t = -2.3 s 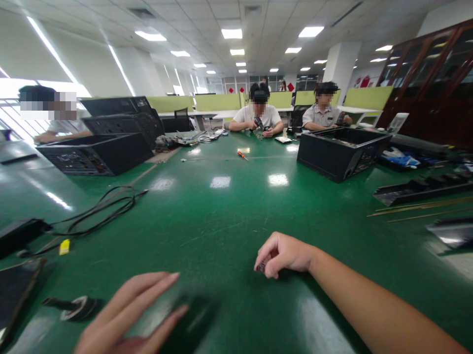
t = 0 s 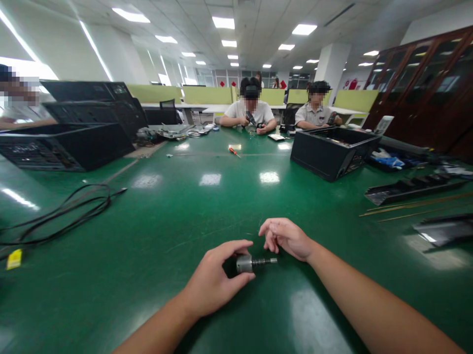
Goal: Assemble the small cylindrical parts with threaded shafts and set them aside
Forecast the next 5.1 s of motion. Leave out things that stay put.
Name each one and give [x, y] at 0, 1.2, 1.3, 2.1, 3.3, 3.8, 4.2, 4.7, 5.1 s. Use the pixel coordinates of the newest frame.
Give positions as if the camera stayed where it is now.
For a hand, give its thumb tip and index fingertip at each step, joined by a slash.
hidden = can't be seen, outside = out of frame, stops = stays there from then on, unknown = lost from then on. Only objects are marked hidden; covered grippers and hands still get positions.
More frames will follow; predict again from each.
gray metal cylinder with spring-wrapped shaft: [251, 263] [242, 258] [242, 258] [242, 258] [241, 257] [240, 256] stops
left hand: [250, 275]/[254, 249] [246, 266]/[248, 252] [245, 265]/[247, 251] [245, 264]/[247, 250] [243, 261]/[246, 249] [242, 260]/[245, 247] [241, 260]/[243, 246] stops
right hand: [267, 229]/[260, 236] [254, 264]/[253, 259] [254, 263]/[254, 258] [256, 261]/[256, 258] [258, 259]/[258, 257] [259, 257]/[259, 256] [260, 255]/[259, 254] stops

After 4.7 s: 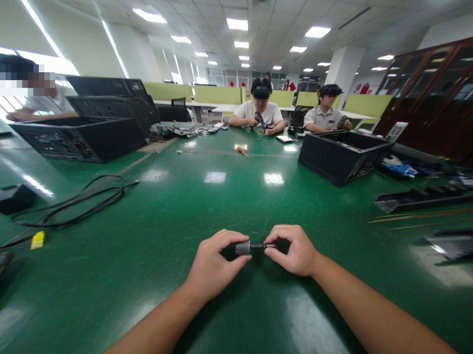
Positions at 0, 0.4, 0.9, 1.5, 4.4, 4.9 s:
right hand: [268, 251]/[267, 250] [268, 250]/[268, 249] [269, 248]/[269, 248] [271, 246]/[270, 246] [279, 277]/[256, 260] [279, 281]/[256, 263]

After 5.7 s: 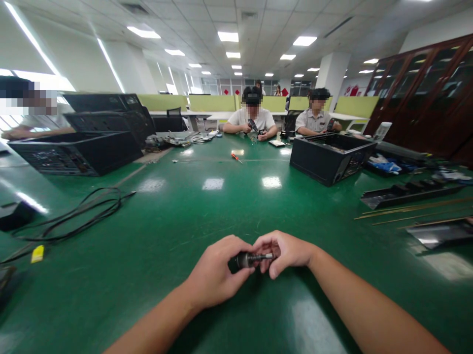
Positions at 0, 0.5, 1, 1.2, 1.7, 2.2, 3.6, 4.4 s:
gray metal cylinder with spring-wrapped shaft: [249, 260] [241, 257] [243, 258] [243, 257] [243, 257] [242, 256] [241, 255] [239, 253]
left hand: [250, 267]/[256, 255] [241, 267]/[243, 251] [241, 266]/[243, 252] [242, 265]/[243, 252] [242, 265]/[244, 251] [242, 265]/[244, 251] [240, 263]/[242, 250] [238, 261]/[240, 247]
right hand: [273, 288]/[251, 260] [250, 277]/[247, 253] [252, 268]/[245, 258] [250, 266]/[246, 259] [250, 262]/[247, 258] [251, 261]/[247, 258] stops

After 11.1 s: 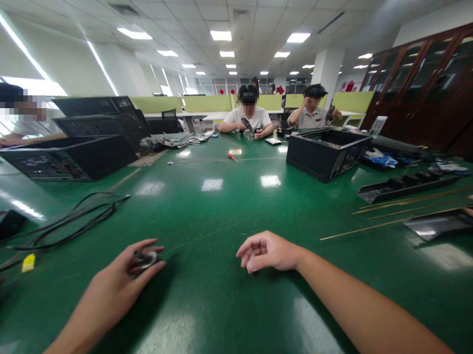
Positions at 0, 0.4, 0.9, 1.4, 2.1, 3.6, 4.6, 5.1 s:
gray metal cylinder with spring-wrapped shaft: hidden [247, 260] [239, 252] [241, 253] [240, 253] [238, 252] [236, 251] [234, 249]
right hand: [248, 273]/[239, 259] [254, 244]/[251, 236] [248, 263]/[245, 242] [247, 263]/[245, 253] [246, 258]/[245, 253] [247, 257]/[247, 253] [249, 254]/[250, 252] [250, 251]/[250, 249]

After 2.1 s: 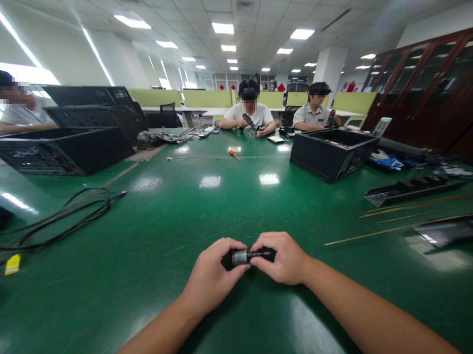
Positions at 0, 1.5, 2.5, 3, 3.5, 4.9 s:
gray metal cylinder with spring-wrapped shaft: [246, 257] [244, 256] [242, 254] [240, 253] stops
left hand: [244, 263]/[245, 252] [244, 263]/[243, 253] [242, 261]/[241, 250] [240, 258]/[239, 247] stops
right hand: [253, 263]/[252, 258] [255, 261]/[254, 258] [256, 258]/[257, 256] [257, 255]/[257, 253] [258, 254]/[258, 253] [260, 253]/[259, 252]

